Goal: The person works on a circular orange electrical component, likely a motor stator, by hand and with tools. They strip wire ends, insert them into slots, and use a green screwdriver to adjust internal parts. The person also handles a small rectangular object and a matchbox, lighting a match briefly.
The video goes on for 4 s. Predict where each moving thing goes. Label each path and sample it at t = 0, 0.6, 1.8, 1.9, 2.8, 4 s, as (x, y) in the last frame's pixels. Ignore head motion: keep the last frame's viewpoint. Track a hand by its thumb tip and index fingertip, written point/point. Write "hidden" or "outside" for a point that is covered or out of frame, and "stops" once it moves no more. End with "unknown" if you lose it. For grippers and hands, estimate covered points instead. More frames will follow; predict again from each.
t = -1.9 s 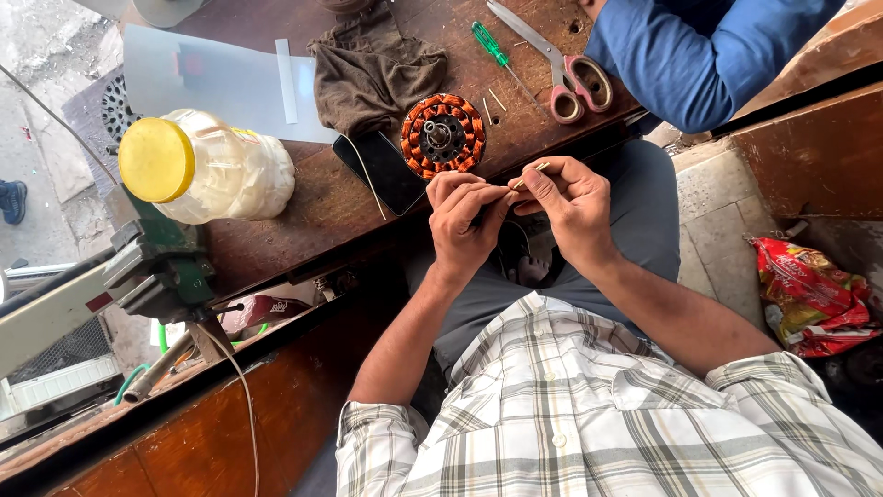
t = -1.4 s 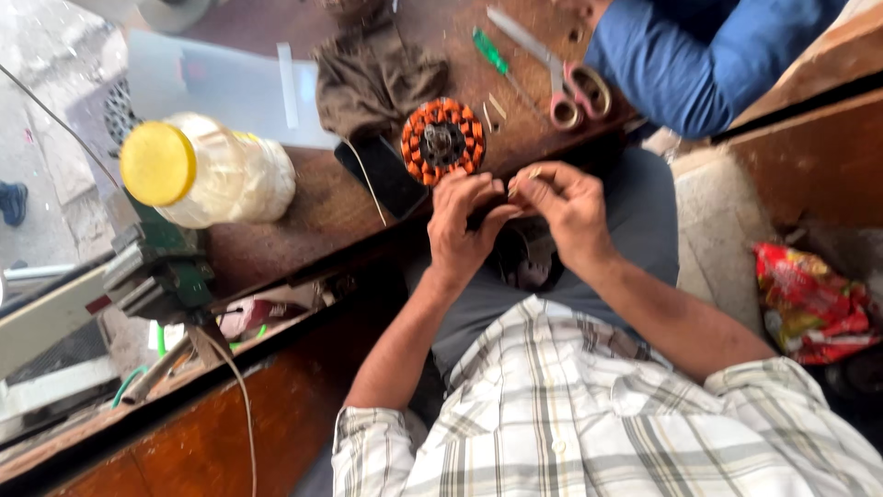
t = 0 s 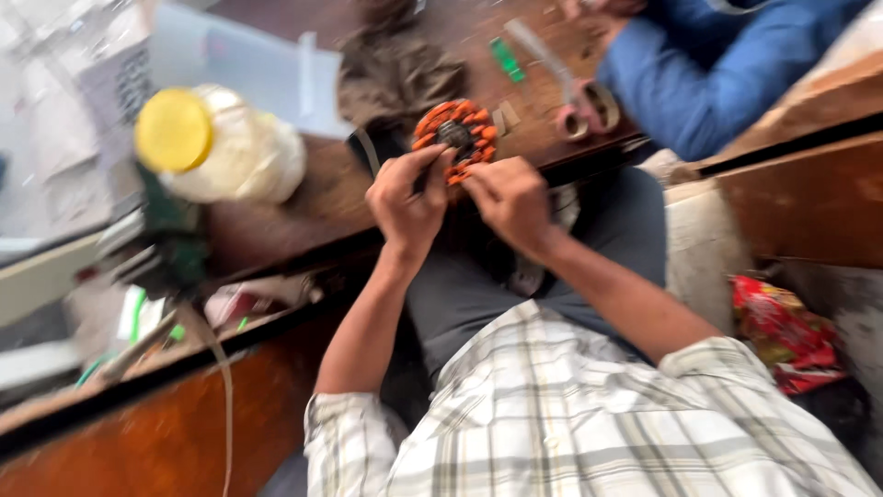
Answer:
round stator with orange copper windings: (455, 139) (462, 136) (462, 136) (462, 136) (462, 136) (472, 152)
short cream wire sleeve: hidden hidden (555, 181) (561, 176) (533, 179) hidden
left hand: (445, 157)/(438, 151) (514, 200)/(516, 182) (532, 198)/(526, 194) (530, 198)/(523, 196) (515, 202)/(504, 182) (471, 140)/(465, 128)
right hand: (468, 185)/(472, 175) (528, 195)/(534, 191) (554, 179)/(550, 177) (558, 176)/(554, 174) (529, 183)/(527, 173) (511, 136)/(517, 133)

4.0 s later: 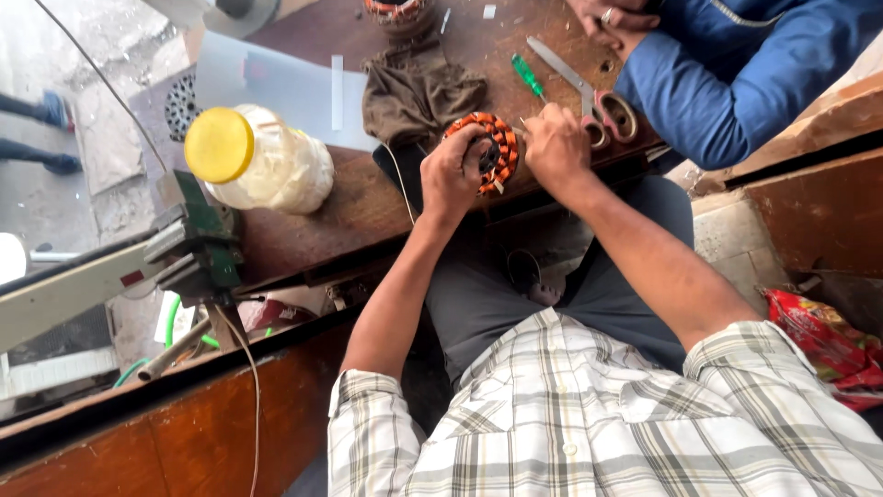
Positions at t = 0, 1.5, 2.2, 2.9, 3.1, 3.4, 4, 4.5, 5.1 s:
short cream wire sleeve: (524, 121) (530, 201) (548, 192) (568, 182) (566, 184) (563, 184) (558, 189) (550, 190) (521, 189)
left hand: (484, 139)/(478, 128) (507, 213)/(522, 186) (533, 203)/(528, 199) (538, 207)/(534, 204) (537, 208)/(533, 205) (536, 207)/(533, 205) (535, 219)/(520, 188) (523, 213)/(514, 192) (518, 216)/(516, 208)
right hand: (523, 137)/(529, 134) (529, 199)/(531, 192) (542, 162)/(546, 153) (567, 187)/(558, 182) (562, 188)/(556, 183) (559, 189)/(551, 184) (554, 194)/(545, 189) (549, 193)/(543, 184) (505, 209)/(504, 194)

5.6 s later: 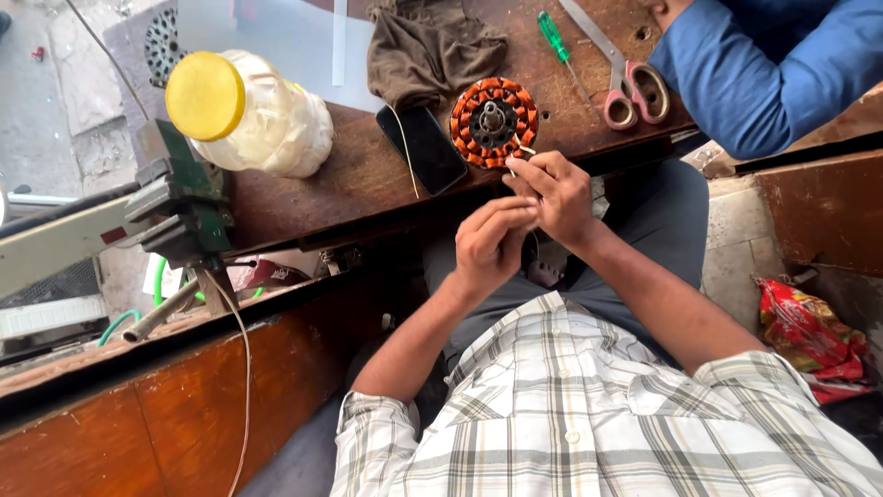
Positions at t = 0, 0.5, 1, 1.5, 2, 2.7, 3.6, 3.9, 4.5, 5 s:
white translucent insulation strip: (339, 41) (339, 41) (339, 41) hidden hidden (344, 29) (323, 10) outside (512, 262) (583, 353)
left hand: (533, 214)/(536, 210) (357, 186)/(347, 176) (375, 47)/(372, 25) (336, 55)/(339, 24) (319, 77)/(318, 40) (314, 29)/(315, 13) (326, 6)/outside (390, 9)/outside (560, 205)/(551, 180) (602, 306)/(642, 295)
right hand: (508, 186)/(513, 163) (609, 143)/(638, 106) (633, 95)/(632, 83) (625, 90)/(624, 82) (627, 89)/(626, 81) (625, 91)/(629, 84) (628, 91)/(631, 81) (622, 94)/(624, 82) (564, 189)/(559, 174) (627, 93)/(631, 64)

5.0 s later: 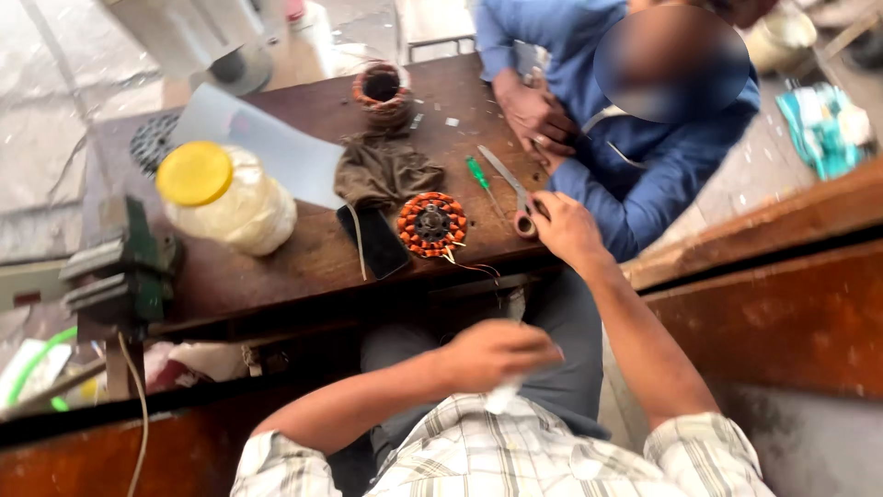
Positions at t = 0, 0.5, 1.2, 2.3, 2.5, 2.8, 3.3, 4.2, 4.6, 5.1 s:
scissors with pink handles: (524, 200) (531, 208) (529, 269) (519, 279) (518, 280) (519, 281) (518, 272) (540, 197) (532, 189) (532, 189)
white translucent insulation strip: (504, 393) (497, 250) (483, 254) (500, 233) (500, 237) (499, 237) (502, 235) (492, 205) stops
left hand: (523, 369)/(552, 354) (507, 249)/(510, 239) (497, 250)/(501, 241) (503, 232)/(508, 222) (512, 239)/(513, 229) (507, 235)/(510, 227) (508, 234)/(511, 226) (513, 253)/(495, 213) (488, 318)/(480, 292) (491, 301)/(493, 301)
right hand: (533, 211)/(534, 193) (526, 225)/(540, 185) (536, 302)/(529, 266) (512, 306)/(518, 263) (510, 307)/(520, 258) (514, 305)/(522, 261) (514, 305)/(519, 263) (548, 228)/(549, 200) (507, 263)/(518, 232) (498, 294)/(486, 285)

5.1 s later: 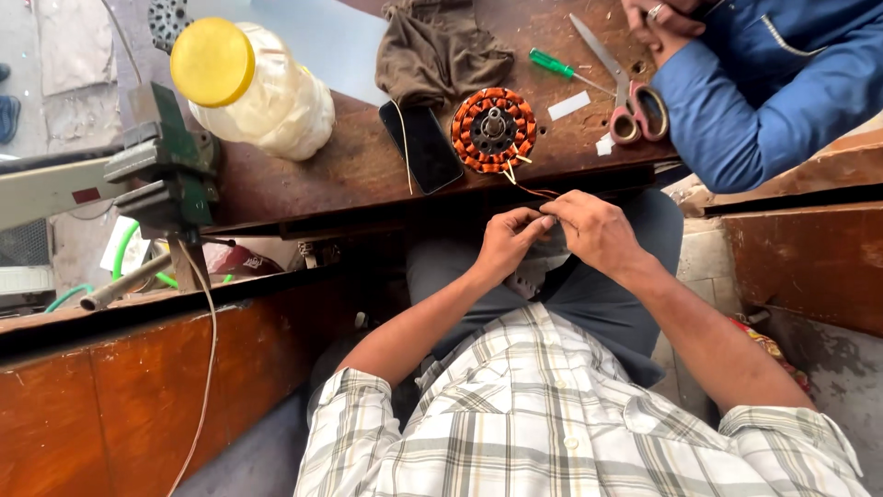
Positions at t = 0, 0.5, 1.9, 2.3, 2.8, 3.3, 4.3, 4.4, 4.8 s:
small white insulation piece: hidden hidden (508, 171) (506, 163) (508, 162) (513, 148) hidden hidden hidden
left hand: (549, 221)/(551, 221) (533, 220)/(537, 223) (485, 173)/(503, 174) (518, 184)/(506, 168) (527, 189)/(523, 178) (501, 177)/(487, 131) (532, 172)/(511, 147) stops
right hand: (561, 216)/(548, 205) (539, 231)/(536, 209) (512, 172)/(511, 158) (516, 174)/(512, 160) (508, 170)/(519, 160) (521, 150)/(527, 148) (531, 150)/(536, 142) (531, 150)/(533, 140) (527, 160)/(530, 136)

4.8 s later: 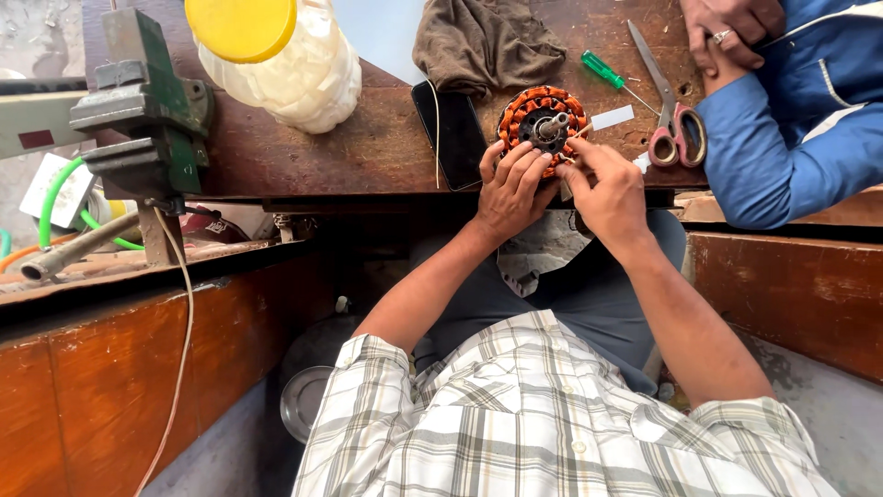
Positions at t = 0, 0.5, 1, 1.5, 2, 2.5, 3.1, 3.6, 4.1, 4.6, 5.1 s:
round stator with orange copper windings: (544, 130) (543, 126) (545, 124) (537, 125) (552, 124) (550, 127) (550, 127) (555, 129) (570, 141) (588, 135) (588, 135)
green screwdriver: (615, 80) (615, 80) (615, 80) (611, 74) (682, 153) (651, 131) (643, 164) (626, 185) (651, 62) (683, 55) (683, 55)
small white insulation piece: (642, 162) (642, 162) (642, 162) (642, 162) (642, 162) (642, 162) (642, 162) (642, 162) (642, 162) (646, 185) hidden
left hand: (558, 178)/(549, 154) (559, 178)/(549, 154) (557, 173)/(547, 154) (547, 172)/(542, 151) (547, 182)/(547, 159) (548, 185)/(548, 162) (547, 185)/(549, 154) (544, 189)/(552, 159) (548, 186)/(556, 152) (564, 235)/(564, 222) (567, 222)/(570, 221)
right hand: (562, 168)/(570, 143) (573, 171)/(567, 148) (581, 186)/(564, 152) (622, 85)/(627, 79) (616, 162)/(641, 151) (593, 151)/(608, 144) (584, 167)/(600, 162) (572, 170)/(575, 170) (630, 85)/(636, 68) (636, 187)/(638, 180) (590, 238)/(596, 214)

